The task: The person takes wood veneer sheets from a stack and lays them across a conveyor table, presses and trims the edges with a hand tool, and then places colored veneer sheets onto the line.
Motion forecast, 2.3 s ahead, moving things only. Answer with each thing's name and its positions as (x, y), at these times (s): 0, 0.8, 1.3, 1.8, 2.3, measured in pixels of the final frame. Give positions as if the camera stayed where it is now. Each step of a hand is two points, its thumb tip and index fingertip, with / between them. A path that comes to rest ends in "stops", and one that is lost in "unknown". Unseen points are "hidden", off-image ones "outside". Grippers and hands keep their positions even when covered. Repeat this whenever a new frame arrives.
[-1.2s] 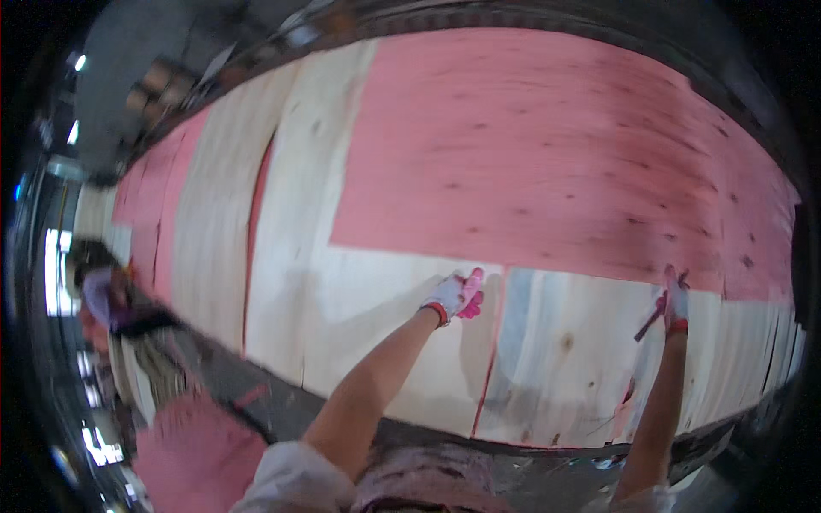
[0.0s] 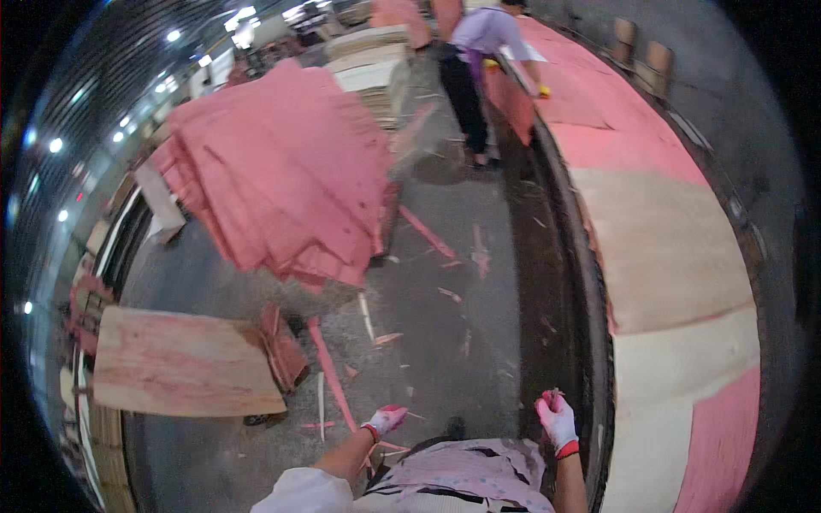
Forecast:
pink veneer sheet: (295, 167) (295, 167) (273, 167) (302, 138) (349, 155)
slim hand trimming tool: (553, 396) (474, 247) (405, 201) (392, 180) (379, 158)
left hand: (404, 410)/(404, 414) (346, 282)/(345, 283) (229, 204)/(223, 214) (303, 161)/(301, 158) (281, 216)/(277, 216)
right hand: (540, 399)/(542, 396) (464, 251)/(471, 251) (397, 205)/(407, 211) (304, 175)/(313, 165) (356, 156)/(359, 158)

